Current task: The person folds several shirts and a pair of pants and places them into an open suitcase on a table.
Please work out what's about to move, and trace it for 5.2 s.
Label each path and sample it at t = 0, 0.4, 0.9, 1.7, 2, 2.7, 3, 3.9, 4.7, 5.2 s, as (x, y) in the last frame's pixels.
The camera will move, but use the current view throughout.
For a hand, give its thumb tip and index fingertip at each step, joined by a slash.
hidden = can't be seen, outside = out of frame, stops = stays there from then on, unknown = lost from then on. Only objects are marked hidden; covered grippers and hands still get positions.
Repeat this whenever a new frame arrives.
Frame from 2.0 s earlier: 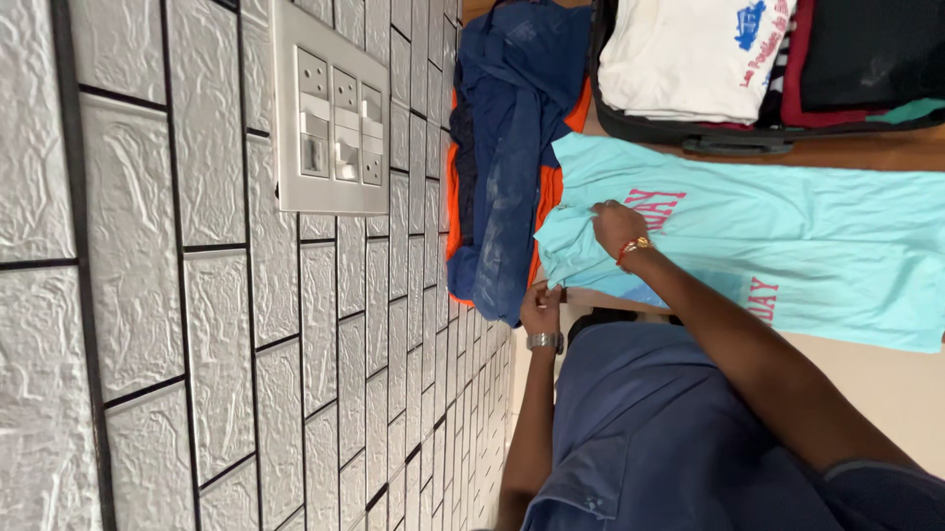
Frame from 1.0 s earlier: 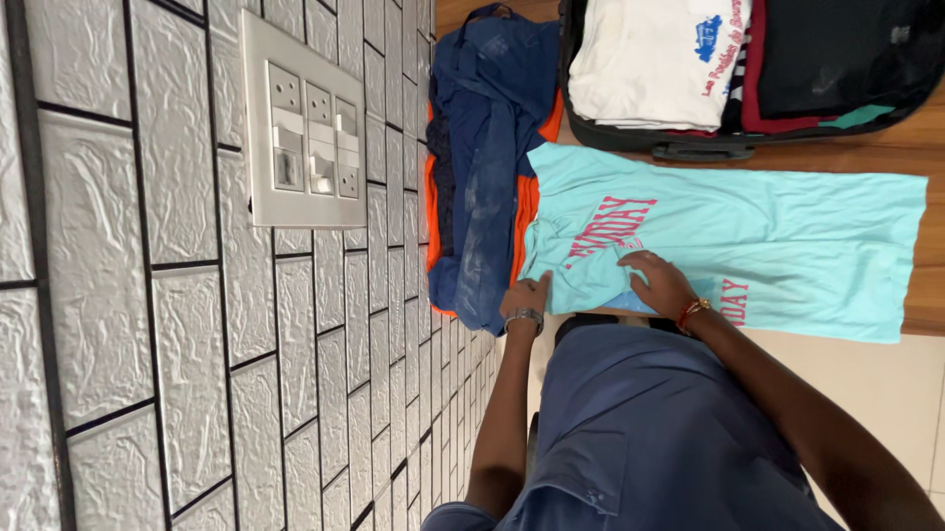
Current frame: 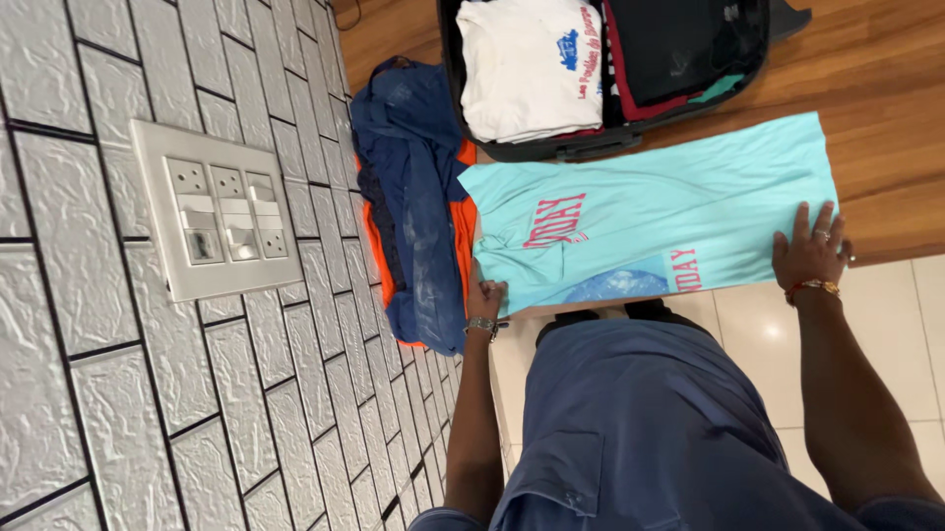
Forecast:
left hand: (503, 285)/(477, 255) (493, 304)/(480, 298) (488, 309)/(475, 312) (482, 296)/(473, 300) (490, 303)/(477, 297) (482, 304)/(477, 302) (492, 309)/(483, 308) (499, 293)/(489, 298) (556, 268)/(544, 236) (534, 185)/(531, 165)
right hand: (774, 231)/(805, 199) (816, 254)/(823, 249) (809, 261)/(814, 258) (813, 257)/(817, 254) (800, 257)/(821, 247) (805, 261)/(823, 252) (811, 261)/(819, 258) (869, 256)/(862, 256) (733, 240)/(766, 200) (760, 158)/(761, 123)

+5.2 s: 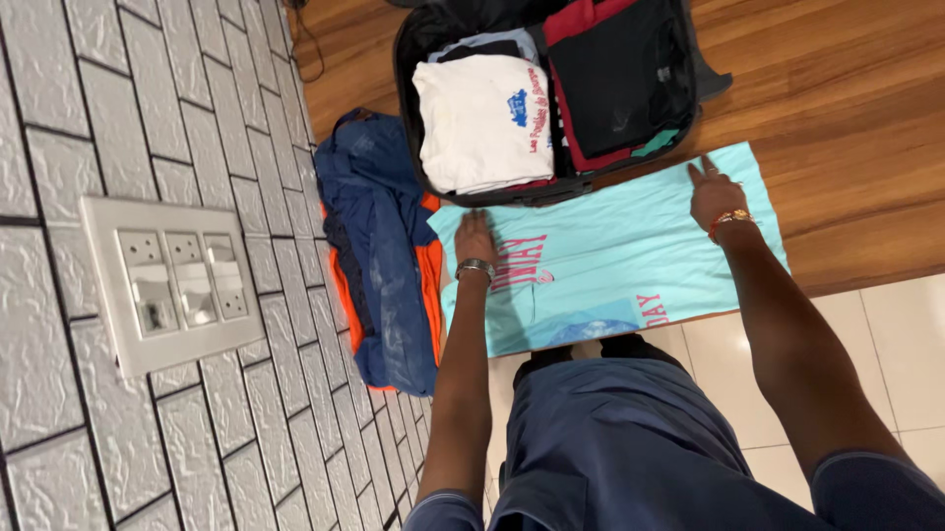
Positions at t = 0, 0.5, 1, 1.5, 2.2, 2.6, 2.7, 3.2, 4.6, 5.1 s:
turquoise printed T-shirt: (608, 258) (613, 276) (615, 275) (623, 283) (627, 285) (619, 288) (606, 288) (566, 296) (571, 283) (561, 283)
left hand: (493, 232)/(489, 214) (485, 251)/(490, 235) (465, 278)/(470, 273) (476, 342)/(482, 337) (522, 317)/(520, 299) (559, 310)/(555, 296) (564, 304)/(562, 291) (526, 304)/(526, 291) (539, 305)/(540, 291) (527, 284)/(540, 286)
right hand: (702, 192)/(699, 161) (713, 202)/(708, 191) (755, 212)/(756, 212) (792, 237)/(785, 235) (763, 243)/(806, 239) (732, 244)/(751, 228) (699, 256)/(714, 225) (656, 266)/(689, 247) (620, 265)/(626, 253) (552, 326)/(555, 299)

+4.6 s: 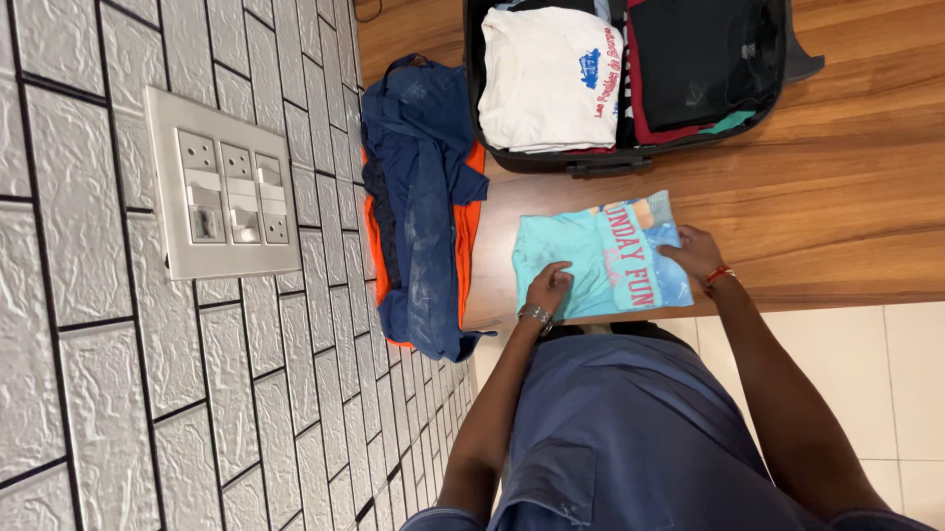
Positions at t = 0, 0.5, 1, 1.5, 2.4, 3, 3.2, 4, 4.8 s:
turquoise printed T-shirt: (602, 258) (590, 256) (593, 262) (601, 259) (671, 253) outside (695, 40) (690, 78) (684, 64)
left hand: (566, 276)/(569, 262) (557, 253)/(569, 257) (565, 270)/(543, 255) (591, 267)/(599, 276) (579, 257)/(596, 252) (496, 307)/(505, 297) (485, 320)/(492, 308) (493, 322)/(499, 314) (498, 285)/(504, 275)
right hand: (656, 247)/(664, 236) (582, 294)/(588, 268) (620, 261)/(636, 251) (660, 248)/(628, 251) (710, 252)/(699, 236) (772, 15)/outside (722, 94)/(697, 58) (681, 123)/(684, 70) (643, 78)/(679, 38)

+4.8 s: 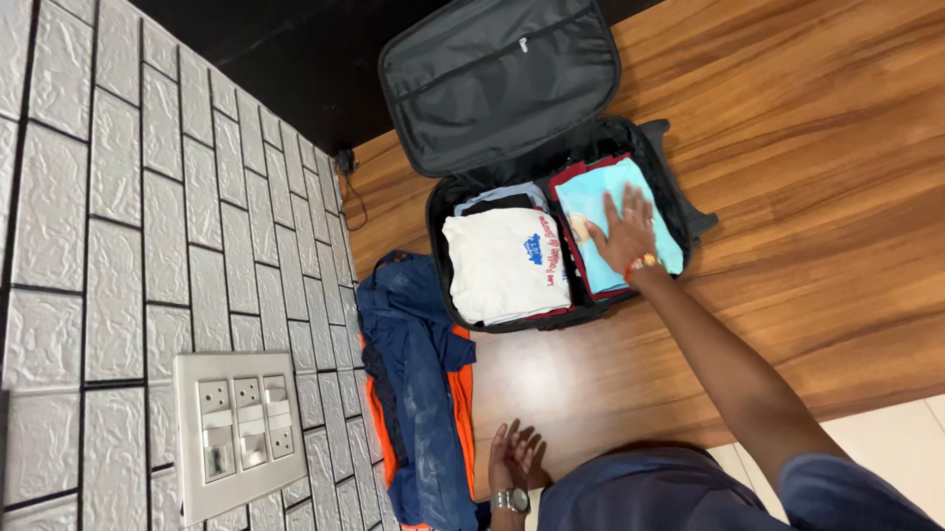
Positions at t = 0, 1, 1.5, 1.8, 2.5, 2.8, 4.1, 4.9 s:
turquoise printed T-shirt: (617, 221) (631, 207) stops
blue pants with pale stains: (424, 395) (416, 391) (407, 389) (411, 408) (478, 401) (550, 385) (615, 382) (610, 372)
left hand: (499, 428)/(503, 414) (480, 419)/(465, 414) (452, 422)/(431, 421) (473, 411)/(465, 413) (486, 346)/(507, 329) (447, 347)/(467, 324) (494, 407)/(491, 406) (434, 388)/(445, 372)
right hand: (590, 225)/(612, 191) (638, 398)/(635, 359) (622, 415)/(612, 387) (593, 430)/(578, 397) (638, 401)/(614, 361) (754, 365)/(729, 323) (759, 285)/(764, 295) (809, 258)/(843, 251)

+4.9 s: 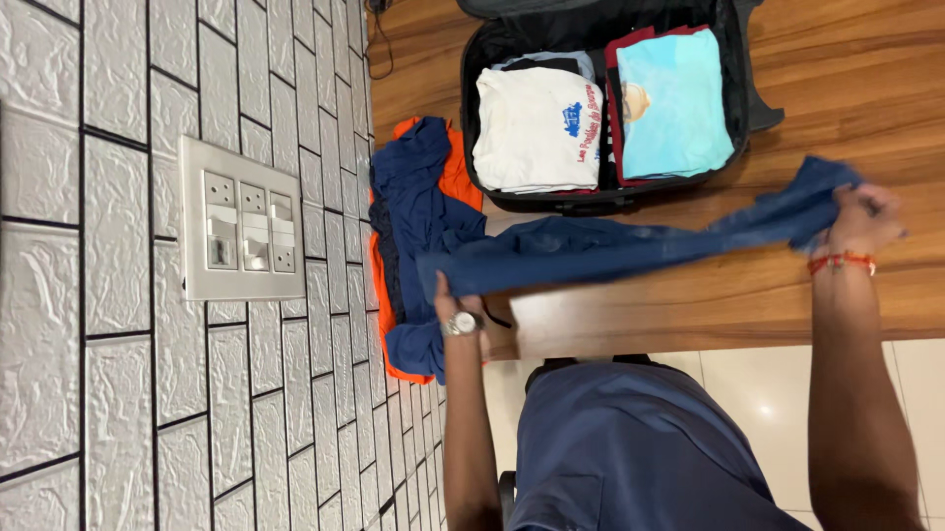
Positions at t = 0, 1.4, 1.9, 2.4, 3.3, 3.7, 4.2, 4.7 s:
blue pants with pale stains: (620, 251) (598, 300) (585, 279) (554, 305) (569, 269) (566, 268) (557, 275) (575, 283)
left hand: (437, 270)/(450, 257) (430, 351)/(448, 337) (432, 294)/(442, 290) (402, 329)/(401, 333) (528, 312)/(523, 299) (526, 277)/(519, 281) (544, 352)/(534, 350) (518, 380)/(519, 358)
right hand: (848, 186)/(886, 181) (813, 300)/(822, 288) (742, 255)/(735, 247) (753, 333)/(749, 331) (825, 192)/(833, 186) (763, 292)/(796, 275) (754, 316)/(783, 321) (820, 310)/(821, 309)

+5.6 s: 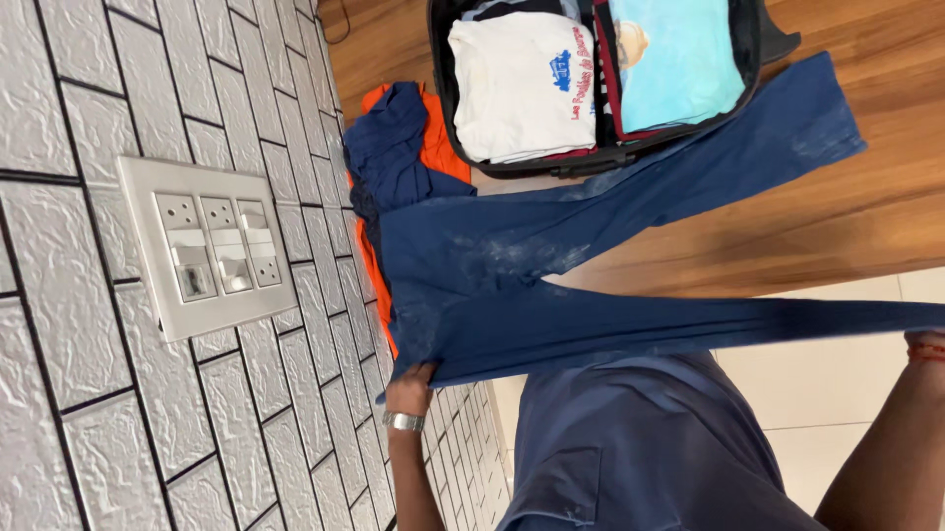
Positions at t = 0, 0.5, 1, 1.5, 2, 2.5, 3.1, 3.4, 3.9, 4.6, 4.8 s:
blue pants with pale stains: (569, 251) (589, 250) (617, 214) (610, 218) (636, 245) (628, 213) (614, 214) (616, 221) (619, 243) (627, 245) (617, 243)
left hand: (430, 378)/(434, 361) (413, 323)/(397, 316) (418, 241)/(405, 227) (444, 280)/(457, 274) (381, 273)/(403, 267) (317, 257)/(350, 255) (492, 278)/(484, 278) (500, 283)/(502, 283) (504, 298)/(476, 283) (492, 305)/(476, 281) (483, 335)/(482, 312)
right hand: (922, 259)/(921, 250) (928, 175)/(926, 177) (853, 110)/(874, 110) (799, 138)/(800, 136) (920, 141)/(919, 121) (944, 147)/(937, 128) (793, 205)/(792, 224) (796, 196)/(797, 210) (820, 237)/(831, 245) (813, 240)/(817, 248) (813, 233)/(813, 244)

